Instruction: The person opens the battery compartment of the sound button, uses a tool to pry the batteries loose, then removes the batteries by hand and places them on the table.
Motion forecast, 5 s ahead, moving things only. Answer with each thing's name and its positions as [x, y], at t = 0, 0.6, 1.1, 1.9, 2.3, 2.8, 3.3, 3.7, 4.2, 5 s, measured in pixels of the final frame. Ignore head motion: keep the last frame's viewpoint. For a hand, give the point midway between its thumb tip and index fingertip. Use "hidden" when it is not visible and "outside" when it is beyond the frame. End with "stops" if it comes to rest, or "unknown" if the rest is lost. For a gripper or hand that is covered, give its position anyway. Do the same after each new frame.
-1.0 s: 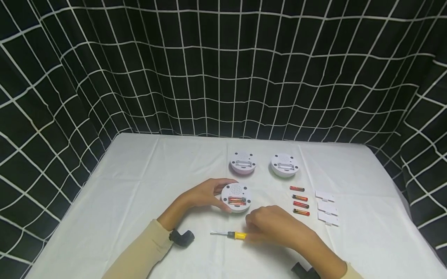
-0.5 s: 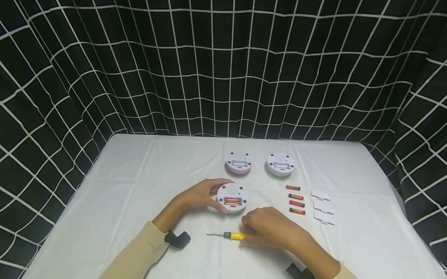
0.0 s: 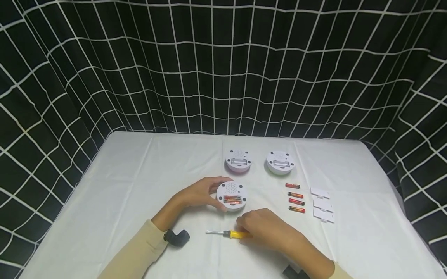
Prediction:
yellow-handled screwdriver: [233, 234] [235, 229] [237, 218] [257, 192] [261, 189] [261, 191] [261, 191] [262, 191] [264, 193] [260, 194]
right hand: [251, 229] [252, 224] [253, 212] [269, 188] [271, 185] [271, 187] [270, 189] [270, 189] [276, 191] [268, 191]

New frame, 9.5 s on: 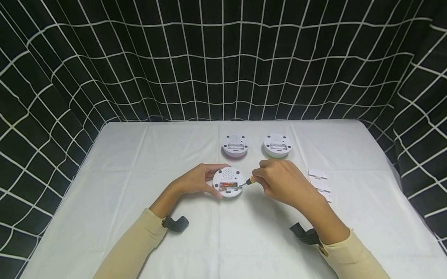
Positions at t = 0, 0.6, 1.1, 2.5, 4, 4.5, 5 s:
yellow-handled screwdriver: [253, 180] [253, 180] [251, 184] [234, 214] [230, 220] stops
right hand: [262, 178] [262, 177] [261, 182] [247, 208] [243, 200] [245, 178] [245, 181]

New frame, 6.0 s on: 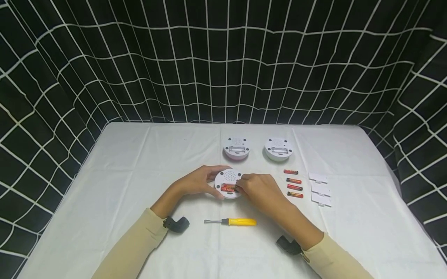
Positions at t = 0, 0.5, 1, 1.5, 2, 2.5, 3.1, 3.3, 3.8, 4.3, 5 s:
red and black battery: [230, 186] [235, 186] [255, 183] [283, 193] [293, 201] [295, 201] stops
right hand: [247, 184] [252, 181] [270, 182] [294, 190] [302, 197] [305, 197] [303, 196] [300, 191] [275, 186] [253, 185] [240, 185]

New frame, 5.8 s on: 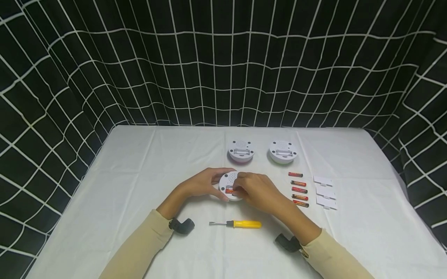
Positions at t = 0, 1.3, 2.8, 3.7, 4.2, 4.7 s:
red and black battery: [233, 191] [239, 187] [288, 203] [297, 209] [298, 210] [299, 212]
right hand: [244, 186] [250, 182] [295, 201] [303, 204] [302, 205] [306, 209]

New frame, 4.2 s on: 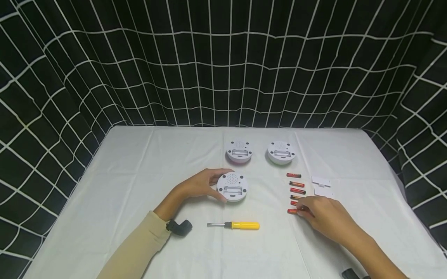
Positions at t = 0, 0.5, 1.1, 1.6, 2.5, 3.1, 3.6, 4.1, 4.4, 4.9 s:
round white sound button: [232, 188] [232, 188] [232, 188] [232, 188] [232, 188] [232, 188] [231, 187] [224, 179] [219, 171] [209, 155]
right hand: [300, 206] [304, 209] [305, 209] [302, 203] [264, 184] [252, 184] [250, 183] [243, 178] [239, 170] [228, 157]

